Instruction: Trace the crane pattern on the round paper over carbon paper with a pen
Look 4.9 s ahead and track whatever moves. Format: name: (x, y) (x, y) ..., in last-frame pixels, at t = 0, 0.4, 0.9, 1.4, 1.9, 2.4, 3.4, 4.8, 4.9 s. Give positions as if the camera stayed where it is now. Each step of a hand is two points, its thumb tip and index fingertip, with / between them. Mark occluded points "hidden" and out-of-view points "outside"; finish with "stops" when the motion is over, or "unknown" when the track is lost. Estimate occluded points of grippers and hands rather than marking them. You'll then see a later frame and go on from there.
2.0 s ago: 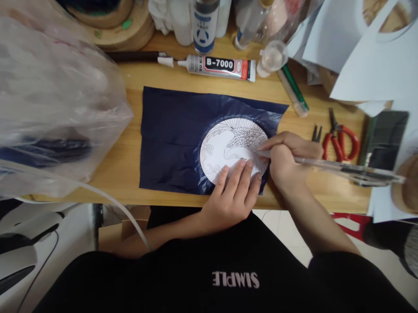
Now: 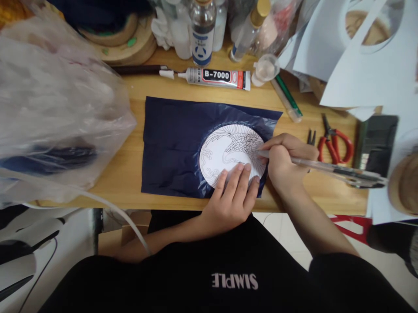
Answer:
clear plastic pen: (320, 167) (319, 167) (320, 166) (319, 165) (321, 164) (318, 165) (322, 165) (355, 150) (357, 150)
right hand: (273, 147)/(261, 150) (270, 147)/(258, 151) (274, 146)/(261, 147) (273, 145)/(259, 147) (273, 146)/(260, 148) (269, 146)/(256, 149) (274, 145)/(260, 148) (315, 127)/(305, 135) (319, 124)/(306, 135)

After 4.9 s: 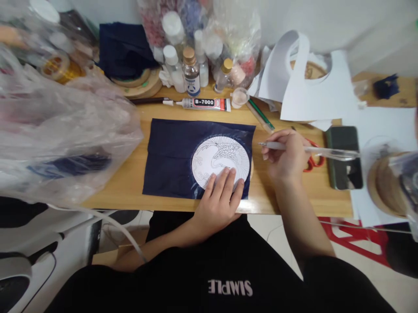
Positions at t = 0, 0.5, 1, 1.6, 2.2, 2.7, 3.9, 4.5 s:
clear plastic pen: (309, 150) (326, 150) (314, 169) (284, 169) (283, 168) (283, 165) stops
left hand: (248, 208)/(242, 181) (247, 210)/(241, 181) (248, 209)/(242, 181) (241, 200)/(241, 181) stops
right hand: (281, 133)/(272, 142) (295, 128)/(285, 134) (290, 130)/(282, 136) (258, 152)/(248, 152) (254, 153)/(244, 151) stops

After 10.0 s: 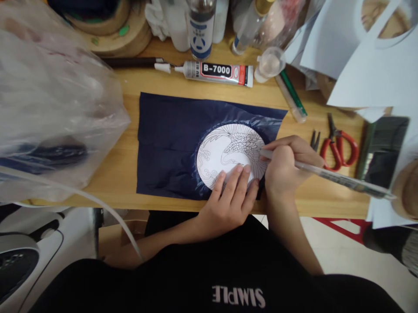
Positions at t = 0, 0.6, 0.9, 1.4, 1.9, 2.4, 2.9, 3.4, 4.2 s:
clear plastic pen: (326, 174) (331, 174) (332, 175) (327, 177) (326, 176) (328, 176) (326, 176) (332, 179) (323, 177)
right hand: (278, 151)/(264, 150) (282, 151)/(269, 149) (283, 151)/(269, 149) (283, 153)/(269, 150) (283, 153)/(268, 150) (282, 153)/(268, 152) (279, 153)/(264, 152) (284, 153)/(273, 150) (278, 154)/(263, 152)

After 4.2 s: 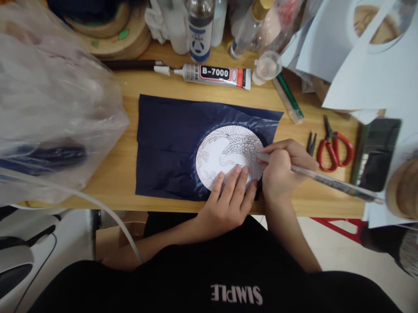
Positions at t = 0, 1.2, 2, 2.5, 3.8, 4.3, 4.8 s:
clear plastic pen: (319, 177) (321, 177) (339, 185) (327, 177) (319, 176) (323, 177) (324, 177)
right hand: (275, 155)/(261, 154) (272, 155)/(258, 155) (291, 155)/(286, 153) (282, 153)/(271, 151) (274, 155)/(261, 154) (277, 156)/(263, 154) (274, 157)/(259, 156)

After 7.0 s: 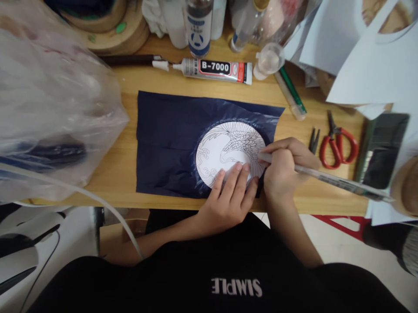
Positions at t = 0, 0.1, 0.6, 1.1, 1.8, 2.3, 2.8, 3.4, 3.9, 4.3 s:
clear plastic pen: (324, 177) (323, 176) (324, 175) (321, 175) (323, 174) (337, 171) (393, 199) (308, 185) stops
right hand: (275, 154)/(261, 152) (274, 154)/(260, 152) (274, 154)/(260, 153) (273, 155)/(257, 153) (272, 155)/(258, 155) (295, 150)/(286, 152) (390, 158)/(348, 157) (271, 155)/(261, 158) (269, 154)/(258, 155) (268, 155)/(256, 155)

